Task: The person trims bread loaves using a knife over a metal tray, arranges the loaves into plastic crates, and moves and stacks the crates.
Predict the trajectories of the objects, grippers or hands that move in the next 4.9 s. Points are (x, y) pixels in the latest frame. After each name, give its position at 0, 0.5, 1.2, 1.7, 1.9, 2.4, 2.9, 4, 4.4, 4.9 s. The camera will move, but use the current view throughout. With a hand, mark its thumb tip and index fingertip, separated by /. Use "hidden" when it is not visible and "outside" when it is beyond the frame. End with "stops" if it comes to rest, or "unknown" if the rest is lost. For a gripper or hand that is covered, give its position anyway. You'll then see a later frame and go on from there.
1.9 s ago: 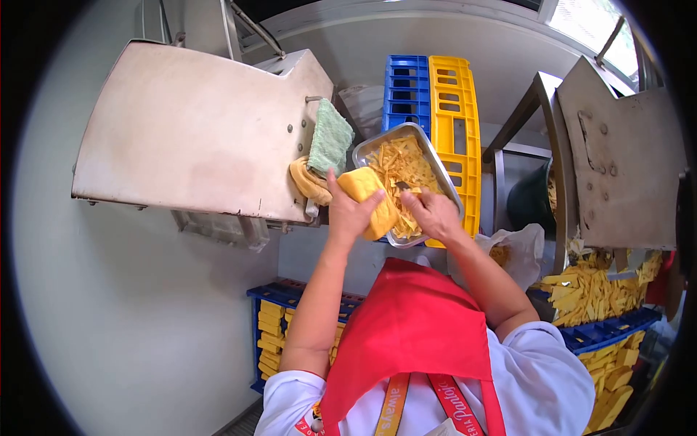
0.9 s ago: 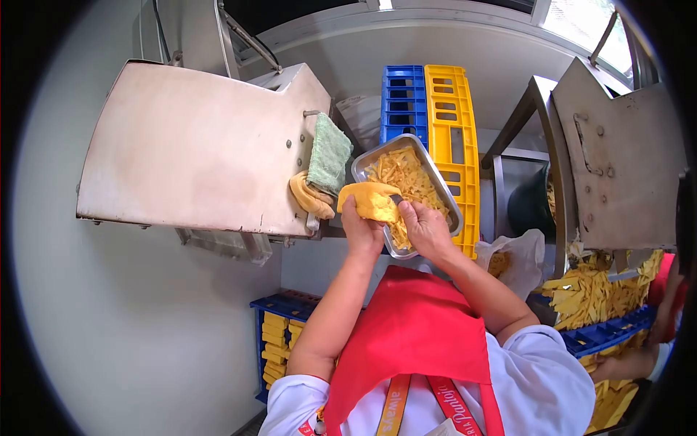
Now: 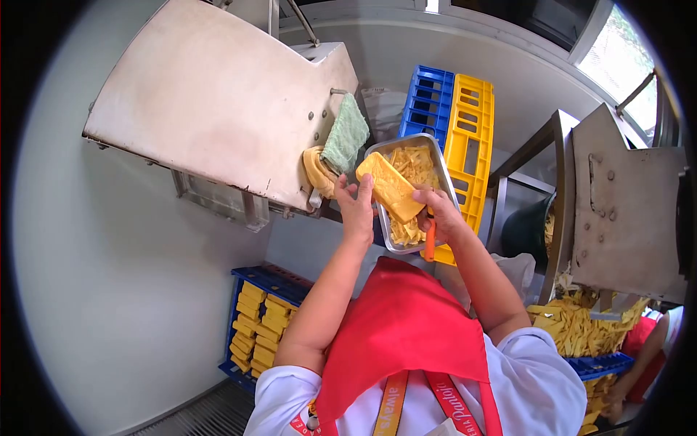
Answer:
yellow bread loaf: (390, 186) (378, 197) (377, 192) (376, 193) (371, 192) (374, 200) (374, 221) (293, 403) (305, 416) (284, 386)
orange-handled knife: (429, 234) (418, 217) (406, 208) (436, 221) (433, 223) (434, 184) (211, 175) stops
metal tray of bread trimmings: (413, 187) (413, 187) (413, 187) (413, 187) (413, 187) (413, 187) (412, 191) (211, 231) (207, 169) (226, 147)
left hand: (364, 174)/(348, 177) (361, 177)/(385, 174) (364, 174)/(376, 169) (365, 176)/(366, 171) (360, 173)/(362, 169) (345, 178)/(376, 173) (357, 210)/(370, 203) (282, 411)/(285, 402) (295, 425)/(295, 414) (275, 397)/(276, 385)
right hand: (416, 192)/(406, 188) (406, 207)/(415, 214) (407, 205)/(420, 215) (411, 199)/(425, 208) (408, 208)/(422, 215) (432, 192)/(441, 194) (445, 196)/(452, 182) (226, 224)/(233, 208) (211, 145)/(212, 131) (231, 120)/(232, 109)

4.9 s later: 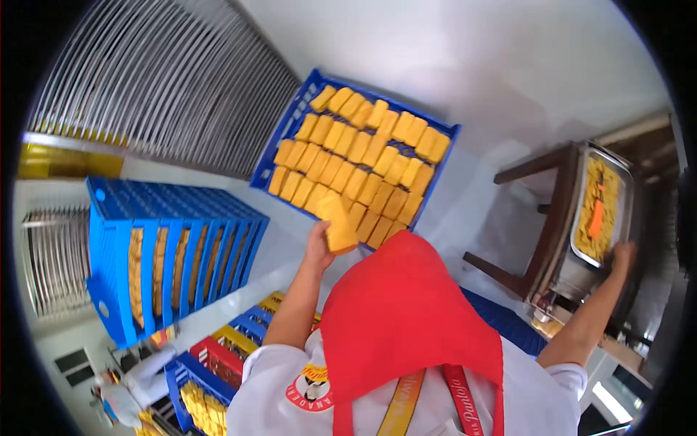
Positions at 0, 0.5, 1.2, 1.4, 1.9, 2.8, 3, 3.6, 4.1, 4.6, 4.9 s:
yellow bread loaf: (337, 222) (344, 235) (332, 197) (328, 203) (345, 213) (296, 123) (297, 129) (297, 129) (317, 95) stops
left hand: (326, 222)/(340, 215) (334, 235)/(342, 226) (309, 188)/(307, 185) (295, 156)/(290, 147) (307, 132)/(303, 124) (314, 154)/(312, 142) (289, 147)/(283, 133) (273, 151)/(268, 151) (274, 151)/(270, 152) (274, 152)/(269, 153) (268, 170)/(258, 156)
right hand: (622, 244)/(627, 244) (617, 203)/(628, 190) (330, 195)/(331, 200) (328, 200)/(329, 206) (343, 211)/(346, 215) (293, 124)/(293, 128) (309, 115)/(313, 111) (307, 113)/(308, 103) (310, 90)/(320, 84) (324, 185)/(328, 172) (367, 254)/(377, 251)

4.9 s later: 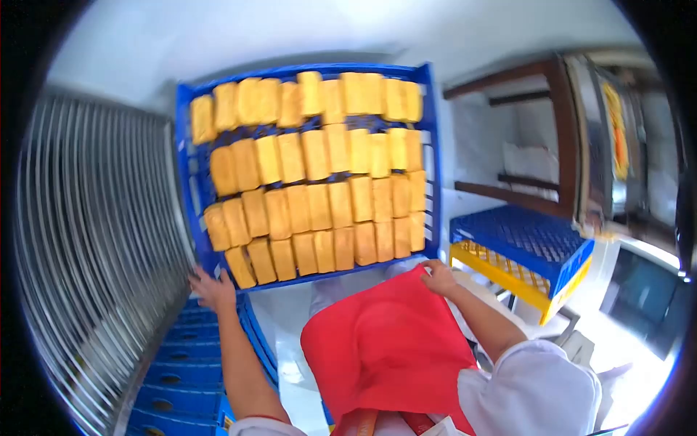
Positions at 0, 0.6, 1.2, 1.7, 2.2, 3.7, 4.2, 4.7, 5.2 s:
empty dark blue plastic crate: (523, 240) (523, 240) (523, 240) (527, 232) (522, 243) (486, 313) (365, 252) (342, 197) (344, 178)
empty yellow plastic crate: (521, 278) (521, 278) (548, 295) (539, 292) (553, 293) (529, 284) stops
left hand: (221, 272)/(194, 266) (366, 317)/(349, 293) (528, 311)/(537, 289) (550, 300)/(561, 280) (537, 318)/(551, 297) (521, 413)/(535, 395) unknown
right hand: (421, 277)/(423, 264) (547, 284)/(561, 279) (551, 307)/(563, 303) (544, 314)/(549, 319) (559, 308)/(564, 310) (421, 359)/(419, 356) (420, 329)/(419, 315) (494, 248)/(493, 256) (480, 223)/(482, 235)

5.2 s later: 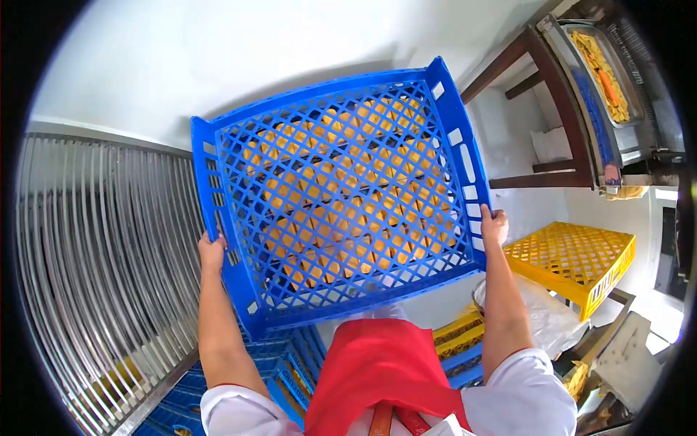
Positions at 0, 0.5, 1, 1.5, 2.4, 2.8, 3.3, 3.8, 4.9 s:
empty dark blue plastic crate: (343, 194) (338, 185) (337, 191) (332, 200) (246, 427) stops
stack of blue crates with bread: (267, 381) (267, 381) (267, 381) (267, 381) (267, 381) (293, 426) (253, 409) (255, 415) outside
left hand: (221, 238)/(219, 229) (222, 232)/(212, 222) (233, 232)/(219, 224) (269, 292)/(240, 271) outside outside outside outside outside
right hand: (483, 206)/(491, 217) (474, 194)/(484, 202) (473, 200)/(485, 207) (472, 197)/(484, 201) outside outside outside outside outside

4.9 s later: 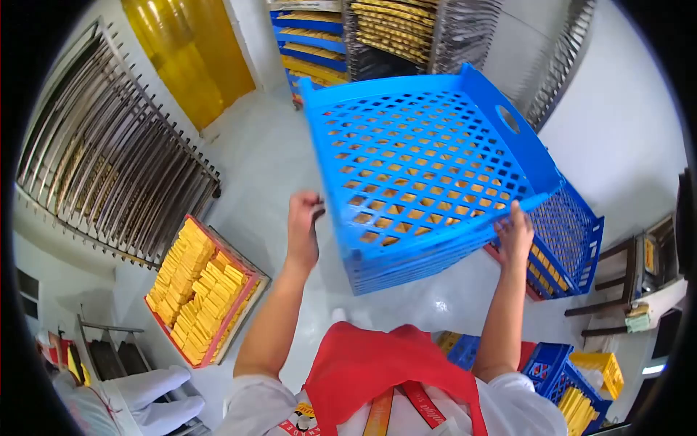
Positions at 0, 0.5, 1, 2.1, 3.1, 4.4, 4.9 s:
empty light blue plastic crate: (425, 163) (396, 97) hidden (248, 71) (199, 55) (170, 68) (168, 74)
stack of blue crates with bread: (414, 262) (354, 201) (354, 201) hidden hidden hidden hidden
left hand: (330, 207)/(319, 189) (282, 121)/(290, 93) unknown
right hand: (516, 201)/(520, 201) (534, 155)/(532, 148) unknown

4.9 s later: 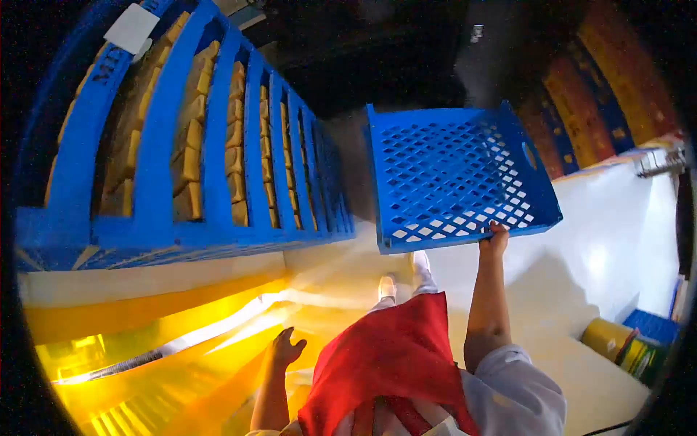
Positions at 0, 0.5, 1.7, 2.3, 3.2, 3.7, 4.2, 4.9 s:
empty light blue plastic crate: (460, 177) (456, 187) (461, 181) (455, 184) (455, 180) (455, 180) (459, 200) (453, 247)
empty blue plastic crate: (430, 180) (430, 180) hidden hidden hidden (454, 185) (459, 208) (455, 253)
left hand: (304, 343)/(290, 328) (313, 384)/(304, 376) (317, 361)/(311, 354) (353, 316)/(344, 307) (392, 193)/(393, 195) (405, 211)/(384, 199) (394, 238)/(393, 235) (370, 279)/(388, 273)
right hand: (492, 228)/(496, 226) (484, 234)/(484, 230) (488, 239)/(492, 227) (478, 241)/(481, 231) (526, 189)/(517, 190) (522, 216)/(523, 212) (526, 222)/(520, 219) unknown

